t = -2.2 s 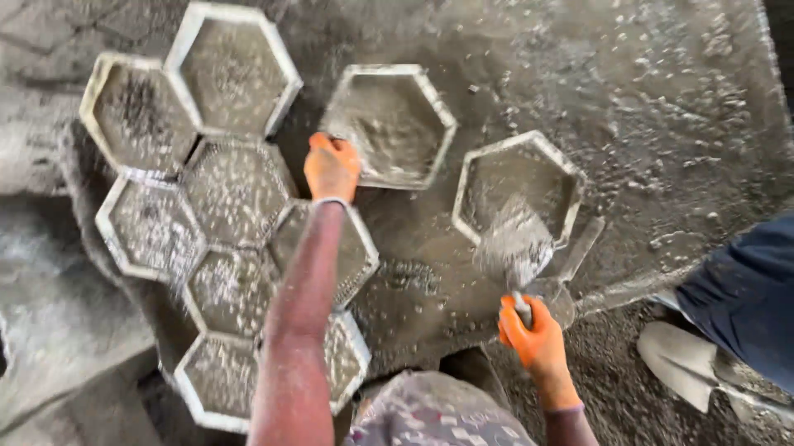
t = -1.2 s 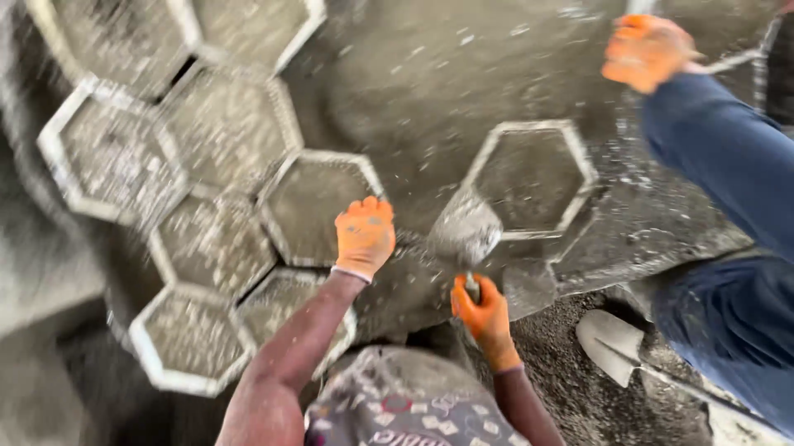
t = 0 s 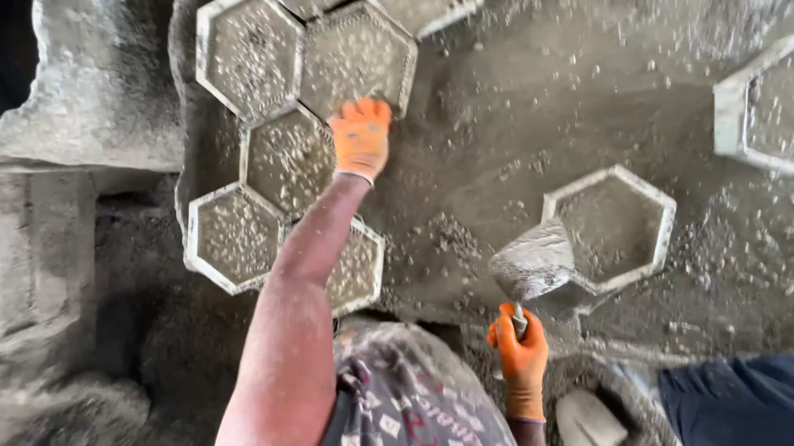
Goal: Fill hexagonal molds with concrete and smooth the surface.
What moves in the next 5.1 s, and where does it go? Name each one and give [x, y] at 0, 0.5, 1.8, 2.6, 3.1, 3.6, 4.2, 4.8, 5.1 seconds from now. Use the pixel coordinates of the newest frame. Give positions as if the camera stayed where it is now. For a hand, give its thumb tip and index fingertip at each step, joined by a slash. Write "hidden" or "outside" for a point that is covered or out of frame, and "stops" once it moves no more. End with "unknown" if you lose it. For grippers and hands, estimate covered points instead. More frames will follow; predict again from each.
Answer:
pointed steel trowel: [531, 270] [527, 198] [487, 250] [497, 194] [452, 162] [424, 200] [565, 55] [479, 87] [494, 68]
grey hexagonal mold with concrete: [357, 62] [415, 148] [399, 177] stops
yellowish hexagonal mold with concrete: outside outside outside [358, 68] stops
left hand: [385, 123]/[385, 117] [428, 201]/[431, 194] [304, 23]/[292, 9] [411, 121]/[406, 91] [421, 174]/[402, 141] [421, 170]/[420, 144] [349, 221]/[348, 200] [351, 242]/[351, 224] [350, 223]/[347, 204]
right hand: [505, 320]/[507, 312] [496, 253]/[501, 246] [465, 311]/[470, 304] [473, 234]/[484, 239] [431, 210]/[449, 212] [412, 225]/[417, 231] [538, 111]/[556, 124] [468, 107]/[472, 130] [480, 105]/[483, 122]

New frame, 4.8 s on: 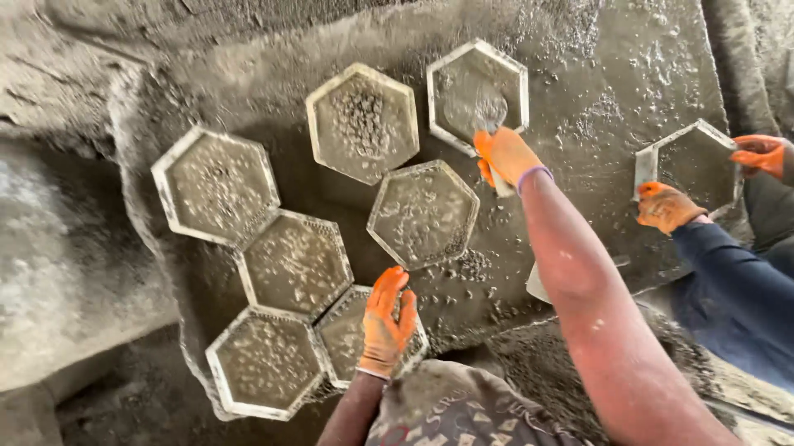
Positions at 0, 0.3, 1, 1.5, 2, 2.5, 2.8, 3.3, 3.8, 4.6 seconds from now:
pointed steel trowel: [481, 114] [487, 92] [472, 171] [501, 243] [424, 238] [483, 179] [471, 98] [447, 70] [411, 84] [237, 401]
left hand: [407, 293]/[403, 276] [400, 275]/[391, 257] [368, 239]/[355, 224] [399, 246]/[387, 225] [425, 228]/[416, 207] [446, 215]/[438, 194] [426, 199]/[409, 179] [427, 85]/[391, 60] [411, 73]/[390, 47] outside
right hand: [476, 135]/[481, 154] [481, 129]/[484, 142] [477, 209]/[483, 218] [505, 279]/[521, 282] [433, 273]/[448, 274] [494, 222]/[500, 229] [484, 143]/[488, 152] [449, 109]/[469, 120] [414, 127]/[425, 131] [314, 393]/[310, 376]

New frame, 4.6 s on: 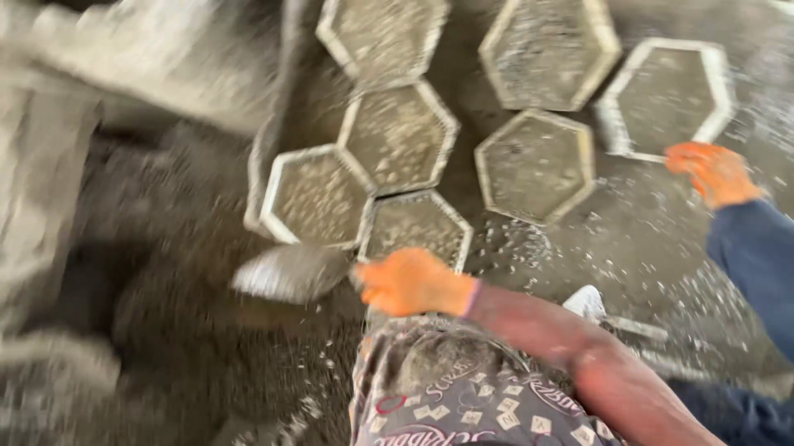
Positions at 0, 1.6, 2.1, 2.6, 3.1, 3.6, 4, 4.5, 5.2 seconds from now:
pointed steel trowel: [300, 273] [502, 37] [290, 216] [554, 14] [536, 40] [637, 255] [603, 268] [610, 275] [510, 226]
grey hexagonal mold with concrete: [535, 166] [535, 166] [535, 166] [535, 166] [535, 166] [535, 166] [528, 171] [632, 163] [792, 219]
yellowish hexagonal mold with concrete: [550, 47] [550, 47] [550, 47] [550, 47] [550, 47] [713, 97] outside outside hidden
white hexagonal mold with concrete: [416, 235] [416, 235] [416, 235] [416, 235] [416, 235] [416, 235] [416, 235] [416, 235] [409, 251]
left hand: [325, 425]/[321, 418] [486, 45]/[481, 14] unknown
right hand: [371, 297]/[370, 282] [491, 83]/[498, 100] [363, 245]/[364, 238] [555, 58]/[557, 82] [552, 78]/[555, 99] [636, 309]/[609, 305] [602, 319]/[582, 312] [601, 325]/[577, 320] [513, 282]/[509, 281]

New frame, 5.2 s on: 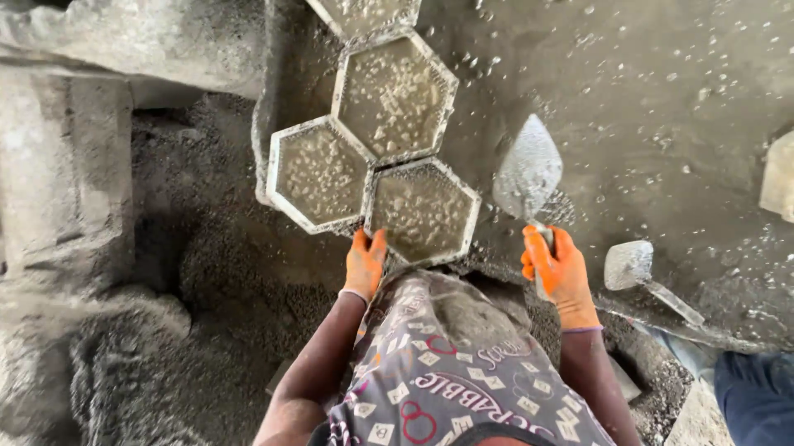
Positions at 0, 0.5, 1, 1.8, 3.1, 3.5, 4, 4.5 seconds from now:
pointed steel trowel: [528, 176] [629, 235] [665, 235] [605, 211] [750, 173] [666, 156] [568, 171] [588, 200]
white hexagonal mold with concrete: [424, 213] [505, 182] [737, 146] stops
white hexagonal mold with concrete: [393, 97] [393, 97] [393, 97] [595, 125] outside stops
white hexagonal mold with concrete: [320, 175] [320, 175] [320, 175] [320, 175] [320, 175] [320, 175] [319, 161] [456, 137]
left hand: [383, 235]/[374, 230] [457, 204]/[442, 179] [549, 139]/[549, 125] [491, 154]/[483, 152] [447, 213]/[446, 200] [292, 225]/[281, 217] [282, 165]/[281, 156] [408, 139]/[407, 129]
right hand: [534, 236]/[530, 235] [612, 291]/[606, 282] [637, 290]/[629, 278] [597, 274]/[589, 263] [738, 202]/[731, 218] [649, 199]/[652, 210] [561, 216]/[555, 215] [574, 250]/[565, 244]

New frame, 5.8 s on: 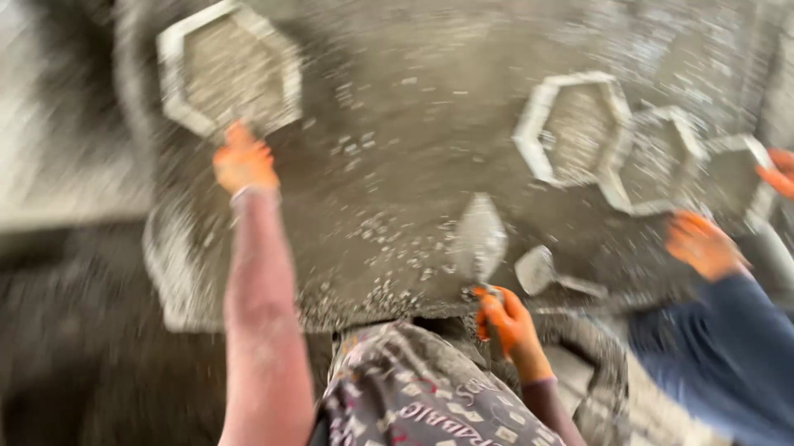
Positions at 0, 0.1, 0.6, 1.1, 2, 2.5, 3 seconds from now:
pointed steel trowel: [480, 245] [473, 256] [514, 255] [556, 247] [548, 22] outside outside
white hexagonal mold with concrete: [230, 69] [231, 87] [349, 158] [505, 191] [462, 78] stops
left hand: [232, 126]/[246, 138] [237, 142]/[240, 146] [379, 201]/[386, 207] [527, 268]/[523, 264] [345, 276]/[332, 265] unknown
right hand: [492, 298]/[483, 289] [485, 307]/[477, 298] [515, 313]/[509, 301] [553, 305]/[543, 292] [527, 93]/[534, 94] outside outside

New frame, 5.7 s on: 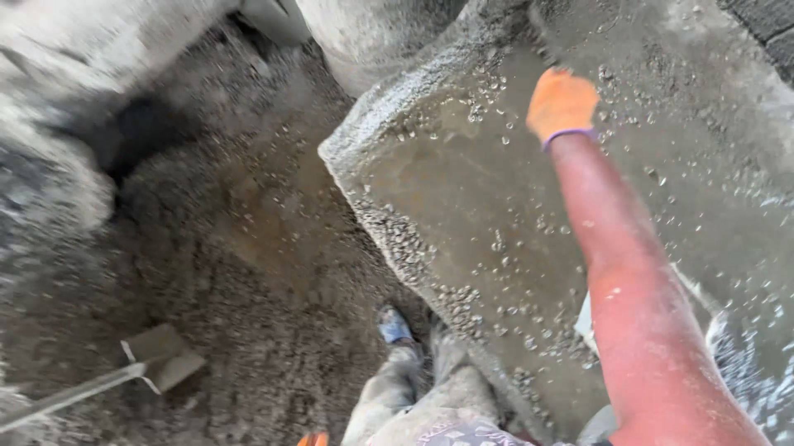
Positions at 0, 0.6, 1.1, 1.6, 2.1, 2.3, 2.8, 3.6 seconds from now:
pointed steel trowel: [543, 37] [282, 312] [652, 79] [299, 309] [448, 245] [364, 292] [462, 258] [588, 260]
left hand: [324, 432]/[319, 430] [344, 413]/[338, 402] outside/[348, 438] [340, 431]/[338, 426] outside outside outside outside
right hand: [550, 96]/[557, 82] [320, 370]/[325, 360] [630, 129]/[650, 122] [333, 363]/[336, 353] [446, 295]/[459, 281] [376, 357]/[386, 341] [456, 310]/[471, 297] [590, 308]/[597, 304]

